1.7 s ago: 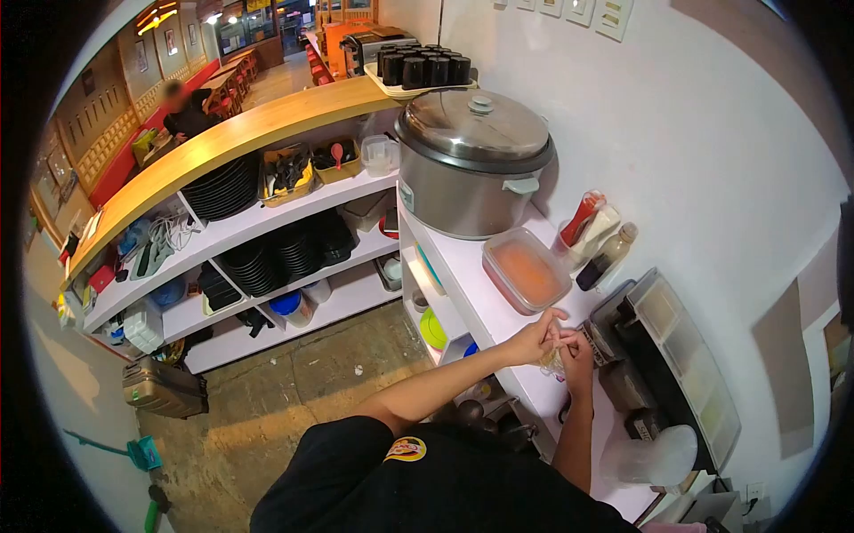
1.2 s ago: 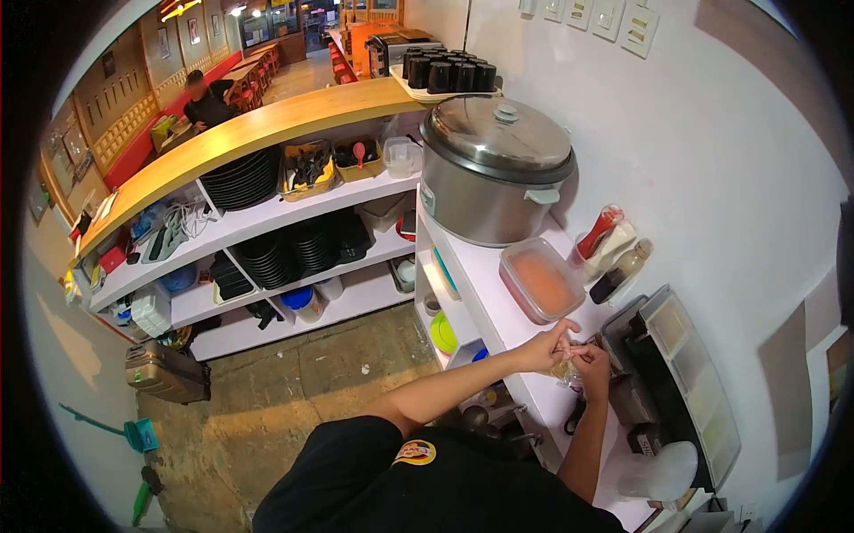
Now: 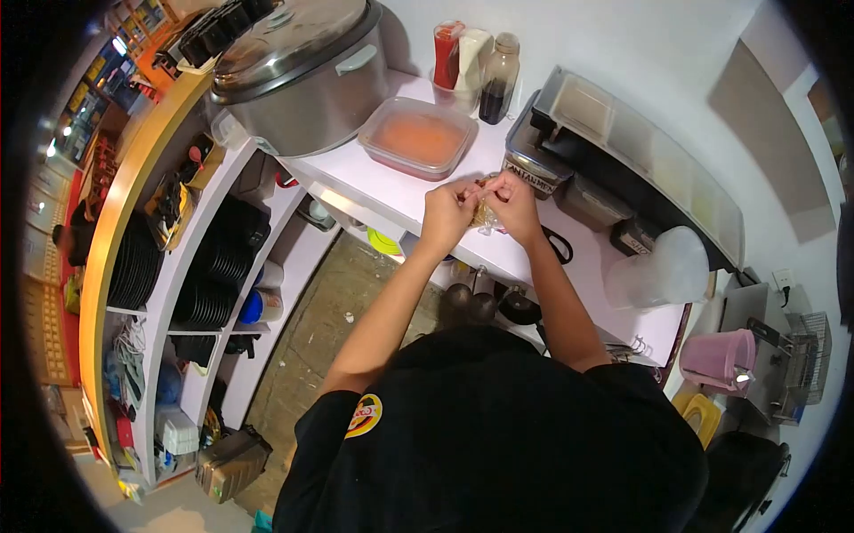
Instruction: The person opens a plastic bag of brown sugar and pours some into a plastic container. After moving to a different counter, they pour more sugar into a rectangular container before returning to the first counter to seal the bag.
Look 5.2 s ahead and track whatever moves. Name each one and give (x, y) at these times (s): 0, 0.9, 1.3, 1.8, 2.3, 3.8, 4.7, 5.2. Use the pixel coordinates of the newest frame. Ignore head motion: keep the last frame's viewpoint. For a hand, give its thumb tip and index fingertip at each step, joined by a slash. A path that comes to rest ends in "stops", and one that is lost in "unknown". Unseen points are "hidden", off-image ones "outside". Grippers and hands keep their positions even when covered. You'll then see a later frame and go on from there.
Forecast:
round translucent plastic tub: (678, 265) (678, 265) (678, 265) (678, 265) (678, 265) (678, 265) (681, 269) (711, 276)
left hand: (476, 196)/(476, 189) (474, 187)/(480, 190) (473, 186)/(477, 192) (477, 191)/(480, 191) (469, 199)/(473, 197) (465, 212)/(465, 212) (479, 238)/(463, 188) (475, 242)/(462, 190)
right hand: (481, 194)/(487, 191) (482, 195)/(481, 189) (481, 192)/(479, 186) (486, 191)/(486, 190) (496, 188)/(495, 188) (486, 185)/(485, 191) (649, 267)/(711, 293) (683, 286)/(723, 293)

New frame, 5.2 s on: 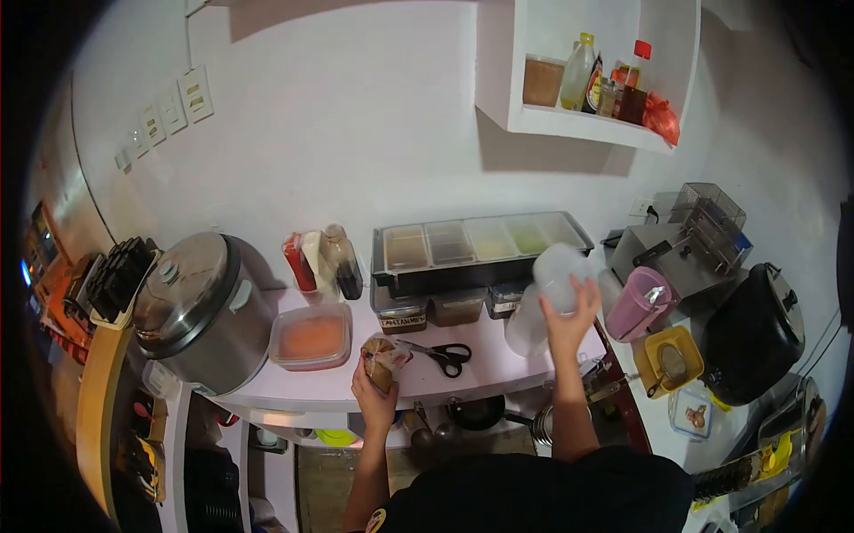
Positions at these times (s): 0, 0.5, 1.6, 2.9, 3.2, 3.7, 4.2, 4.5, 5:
clear plastic bag of brown sugar: (382, 362) (382, 363) (384, 362) (384, 362) (384, 361) (384, 361) (368, 362) (436, 349) (605, 93)
round translucent plastic tub: (562, 276) (549, 38) hidden (543, 46) stops
tall clear plastic container: (527, 324) (527, 324) (527, 324) outside outside (543, 21) stops
left hand: (394, 387)/(361, 358) (395, 386)/(361, 359) (398, 382)/(363, 358) (397, 385)/(362, 360) (397, 385)/(361, 360) (399, 380)/(362, 357) (368, 383)/(351, 359) (396, 391)/(369, 344) (377, 397)/(360, 364)
right hand: (543, 302)/(572, 278) (537, 45)/(560, 22) (543, 270)/(582, 263) outside (526, 6)/outside (531, 25)/outside (403, 375)/(392, 311) (455, 389)/(436, 338) (603, 95)/(611, 74)

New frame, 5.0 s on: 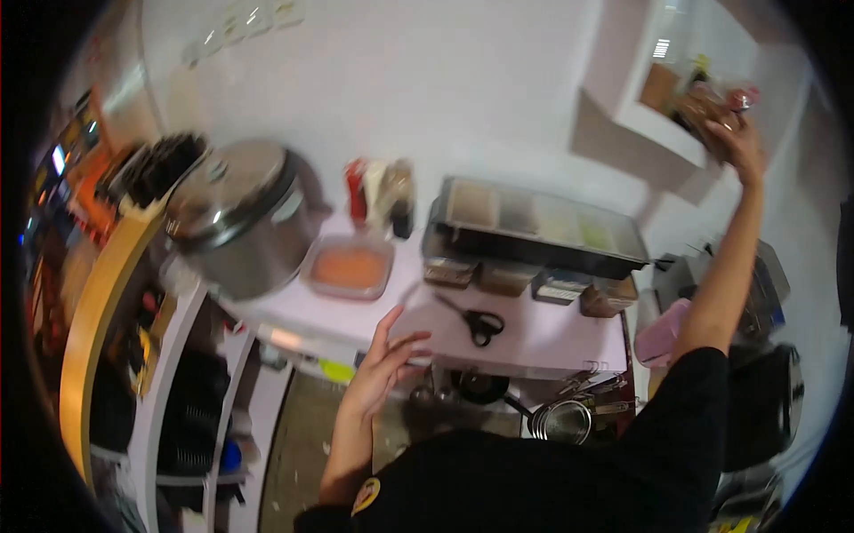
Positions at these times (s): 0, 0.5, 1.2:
left hand: (409, 348)/(399, 309) (445, 357)/(449, 340) (396, 456)/(372, 452)
right hand: (709, 122)/(720, 104) (719, 120)/(748, 119) (410, 302)/(391, 306)

